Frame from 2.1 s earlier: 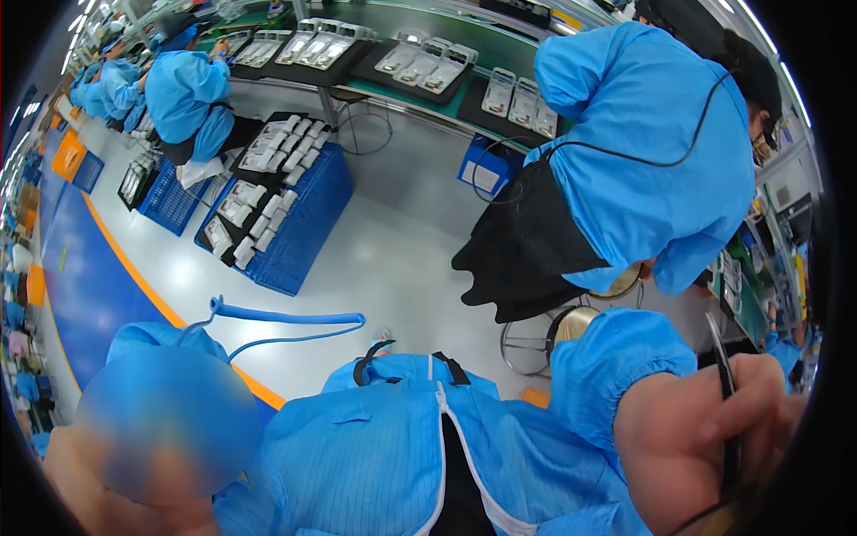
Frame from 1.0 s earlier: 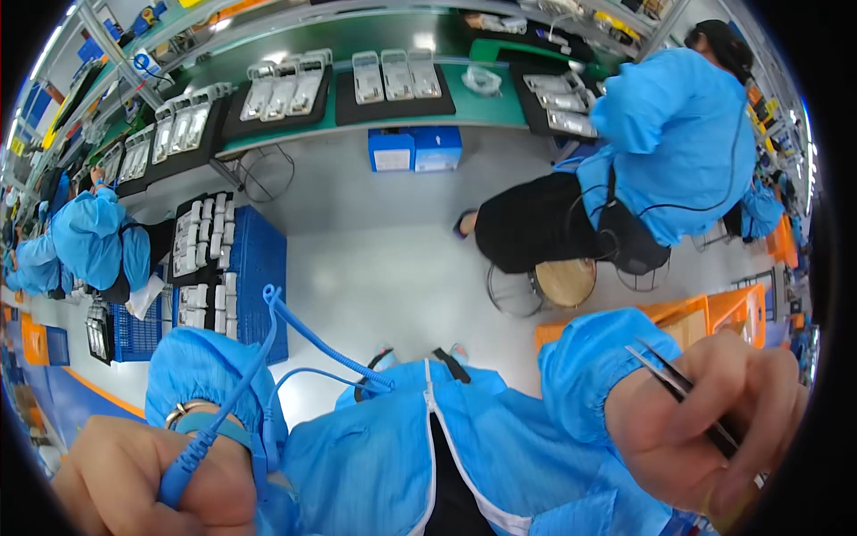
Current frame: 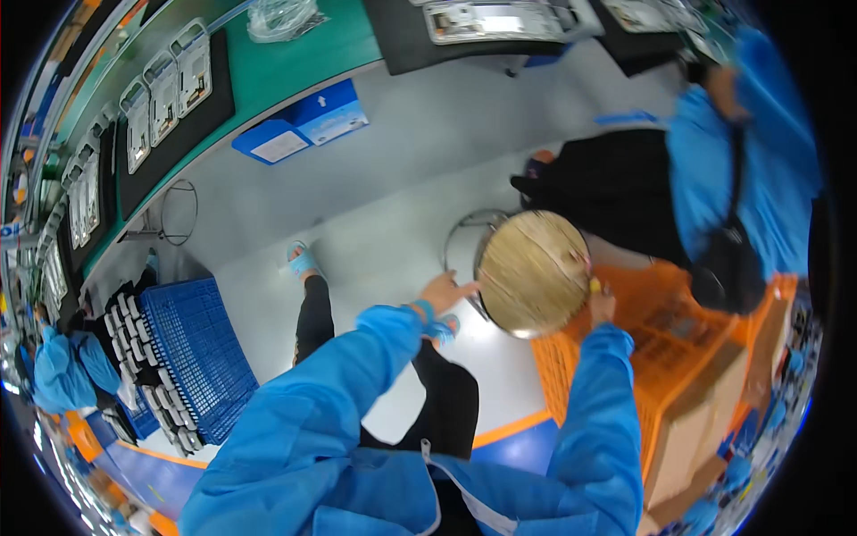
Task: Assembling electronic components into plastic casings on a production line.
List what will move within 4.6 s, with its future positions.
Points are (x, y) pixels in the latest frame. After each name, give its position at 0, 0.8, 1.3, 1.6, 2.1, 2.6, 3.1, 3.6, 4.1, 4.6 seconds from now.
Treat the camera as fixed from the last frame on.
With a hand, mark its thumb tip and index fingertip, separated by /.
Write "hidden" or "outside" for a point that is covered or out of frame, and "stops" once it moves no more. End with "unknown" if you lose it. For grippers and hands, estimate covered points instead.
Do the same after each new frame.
metal tweezers: (589, 279) (444, 254) (370, 237) (354, 231) (324, 217) hidden hidden hidden hidden hidden
round wooden stool: (532, 272) (360, 255) (290, 248) (296, 244) (234, 213) stops
blue coiled grounding cord: hidden hidden hidden hidden (238, 271) (230, 244) (223, 216) (226, 223) (227, 218) (232, 211)
left hand: (479, 289)/(453, 273) (328, 277)/(328, 263) (267, 273)/(272, 264) (276, 279)/(283, 262) (212, 247)/(216, 244) (190, 200)/(195, 192) (189, 202)/(187, 197) (185, 206)/(189, 198) (200, 199)/(205, 187) (197, 197)/(203, 186)
right hand: (594, 283)/(603, 282) (449, 241)/(439, 251) (360, 229)/(367, 240) (364, 219)/(364, 230) (327, 203)/(328, 192) (253, 180)/(239, 170) (233, 183)/(220, 178) (225, 167)/(220, 165) (221, 170)/(230, 164) (220, 168)/(221, 169)

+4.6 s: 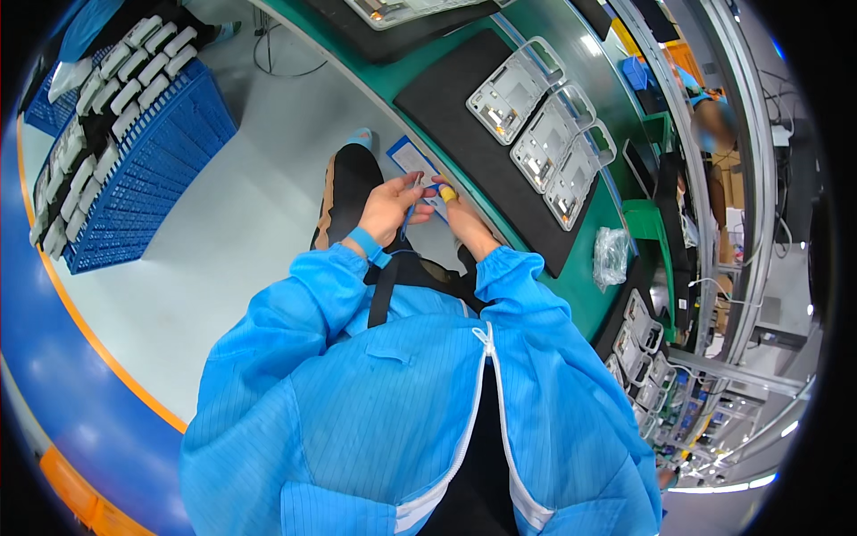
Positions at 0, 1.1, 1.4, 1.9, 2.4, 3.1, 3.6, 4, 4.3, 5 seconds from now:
metal tweezers: hidden hidden hidden hidden (589, 251) (588, 253) (591, 255) (586, 231) (609, 260) (615, 436)
blue coiled grounding cord: (406, 225) (433, 189) (425, 184) (388, 223) hidden hidden hidden hidden hidden (629, 266)
black foam tray with three casings: (516, 147) (516, 147) (516, 147) (516, 147) (516, 154) (504, 169) (513, 167) (523, 163) (556, 179) (616, 325)
left hand: (423, 188)/(427, 178) (429, 173)/(433, 170) (428, 170)/(430, 172) (413, 176)/(410, 165) (479, 78)/(471, 47) (470, 82)/(467, 68) (457, 72)/(457, 52) (447, 55)/(449, 44) (489, 42)/(489, 31) (667, 230)/(668, 225)
right hand: (445, 187)/(439, 182) (453, 196)/(449, 192) (451, 195)/(448, 196) (447, 209)/(441, 199) (585, 247)/(584, 230) (578, 248)/(584, 234) (581, 242)/(587, 237) (583, 226)/(589, 224) (609, 253)/(612, 249) (622, 419)/(622, 416)

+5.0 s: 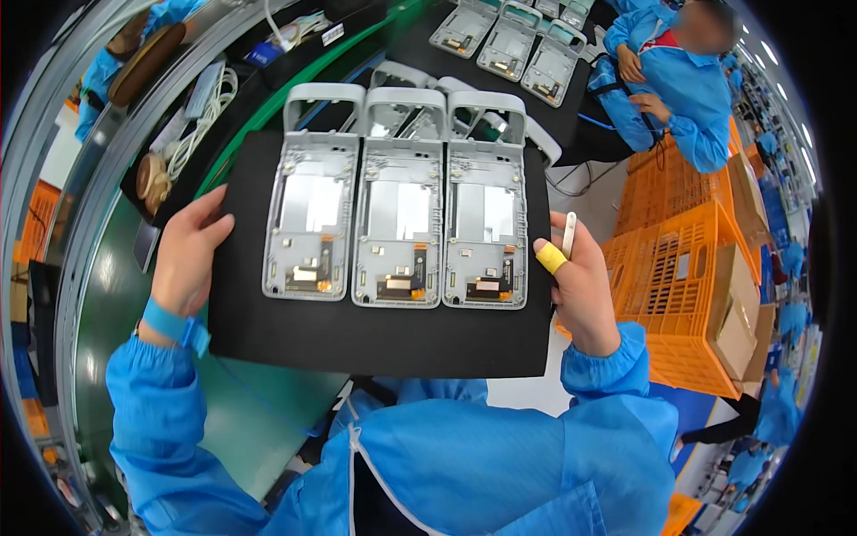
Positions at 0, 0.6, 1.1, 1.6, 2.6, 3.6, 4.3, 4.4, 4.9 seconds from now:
metal tweezers: (565, 255) (550, 231) (551, 235) (614, 184) (599, 125) hidden (206, 439) (204, 444) (191, 445)
black foam tray with three casings: (388, 248) (424, 170) (419, 174) (473, 120) (490, 76) (464, 80) stops
black foam tray with three casings: (176, 499) (176, 499) (176, 499) (176, 499) (176, 499) (176, 499) (194, 498) stops
left hand: (229, 221)/(228, 187) (308, 121)/(312, 92) (300, 119)/(306, 92) (348, 67)/(360, 37) (402, 30)/(413, 11) (282, 230)/(265, 191) (183, 534)/outside stops
right hand: (540, 245)/(538, 221) (530, 211)/(541, 193) (528, 215)/(541, 198) (596, 160)/(601, 153) (585, 102)/(588, 104) (563, 76)/(540, 54) (190, 455)/(189, 439) (187, 457)/(188, 442) (178, 457)/(179, 449)

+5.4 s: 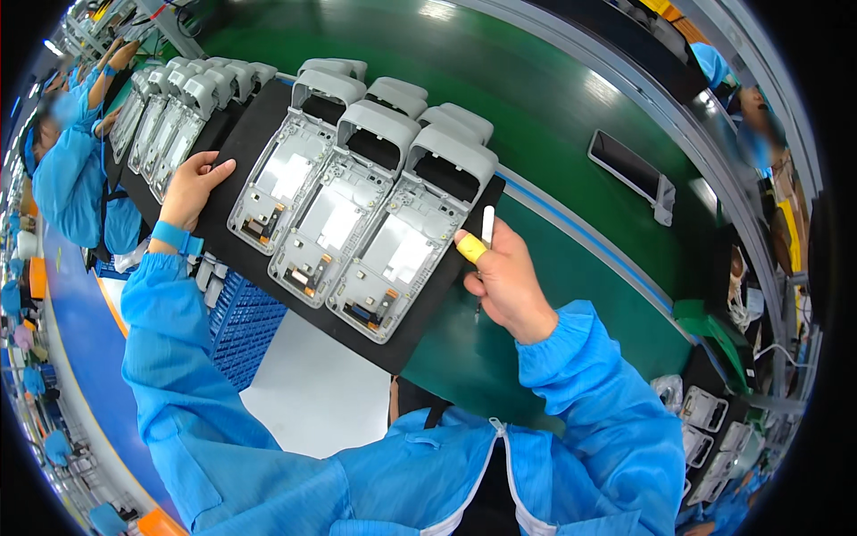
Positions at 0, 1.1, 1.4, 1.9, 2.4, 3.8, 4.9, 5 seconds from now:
metal tweezers: (483, 255) (492, 258) (483, 280) (524, 417) (437, 358) (564, 344) (500, 294) (500, 293)
black foam tray with three casings: (335, 225) (348, 240) (354, 254) (347, 208) stops
tiny black component: hidden hidden hidden hidden hidden (534, 294) (459, 268) (455, 271)
left hand: (230, 164)/(219, 159) (242, 193)/(247, 177) (239, 195)/(244, 174) (249, 248)/(278, 221) (445, 322)/(469, 315) (529, 275)/(533, 284) (447, 270)/(468, 248) (448, 266)/(466, 243)
right hand: (461, 231)/(457, 219) (460, 243)/(493, 227) (455, 266)/(495, 239) (510, 386)/(561, 356) (430, 383)/(428, 359) (532, 324)/(546, 306) (462, 290)/(462, 277) (462, 288)/(462, 274)

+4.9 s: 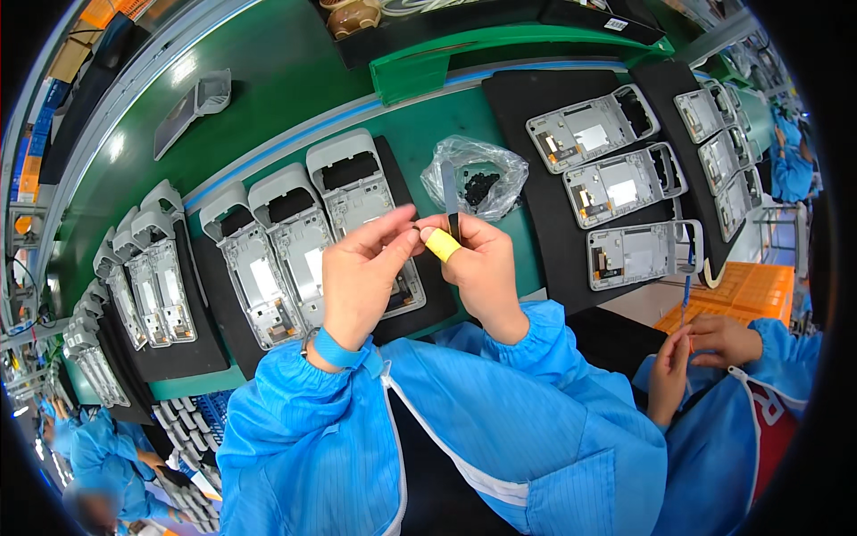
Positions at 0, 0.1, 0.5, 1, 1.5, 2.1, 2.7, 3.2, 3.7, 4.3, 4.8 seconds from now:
metal tweezers: (453, 214) (452, 214) (446, 219) (437, 218) (438, 219) (416, 218) (429, 239) (429, 224) (419, 223) (420, 218) (426, 222)
tiny black component: (415, 225) (415, 229) (411, 225) (408, 230) (401, 232) (384, 236) (393, 242) (387, 239) (383, 239) stops
left hand: (411, 234)/(408, 208) (409, 231)/(404, 207) (404, 229)/(406, 221) (401, 240)/(403, 226) (395, 243)/(397, 231) (381, 246)/(379, 239) (379, 249)/(391, 241) (378, 242)/(390, 234) (377, 249)/(377, 234) (377, 241)/(387, 232) (375, 240)/(384, 232)
right hand: (430, 235)/(422, 227) (429, 234)/(420, 225) (425, 230)/(414, 226) (423, 231)/(413, 236) (417, 234)/(405, 238) (397, 238)/(391, 228) (404, 244)/(401, 237) (403, 240)/(395, 230) stops

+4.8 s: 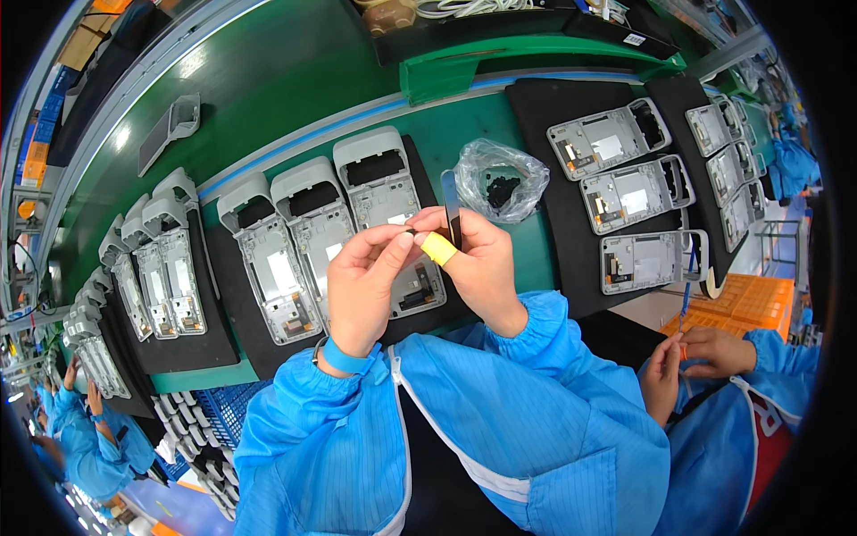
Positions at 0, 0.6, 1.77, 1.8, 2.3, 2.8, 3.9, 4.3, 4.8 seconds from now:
metal tweezers: (454, 221) (446, 219) (423, 215) (423, 215) (435, 188) (460, 208) (440, 205) stops
tiny black component: (410, 232) (411, 247) (408, 249) (408, 249) (392, 242) (375, 237) (376, 237) (378, 237) (384, 225)
left hand: (403, 238)/(411, 230) (398, 254)/(401, 245) (399, 253)/(405, 251) (399, 253)/(405, 251) (383, 246)/(392, 248) (366, 240)/(375, 238) (369, 242)/(374, 234) (371, 242)/(377, 236) (370, 240)/(379, 227)
right hand: (425, 237)/(420, 223) (428, 243)/(419, 244) (419, 246)/(415, 244) (419, 246)/(415, 244) (424, 224)/(411, 226) (438, 214)/(425, 202) (423, 208)/(416, 199) (418, 211)/(414, 203) (426, 199)/(416, 197)

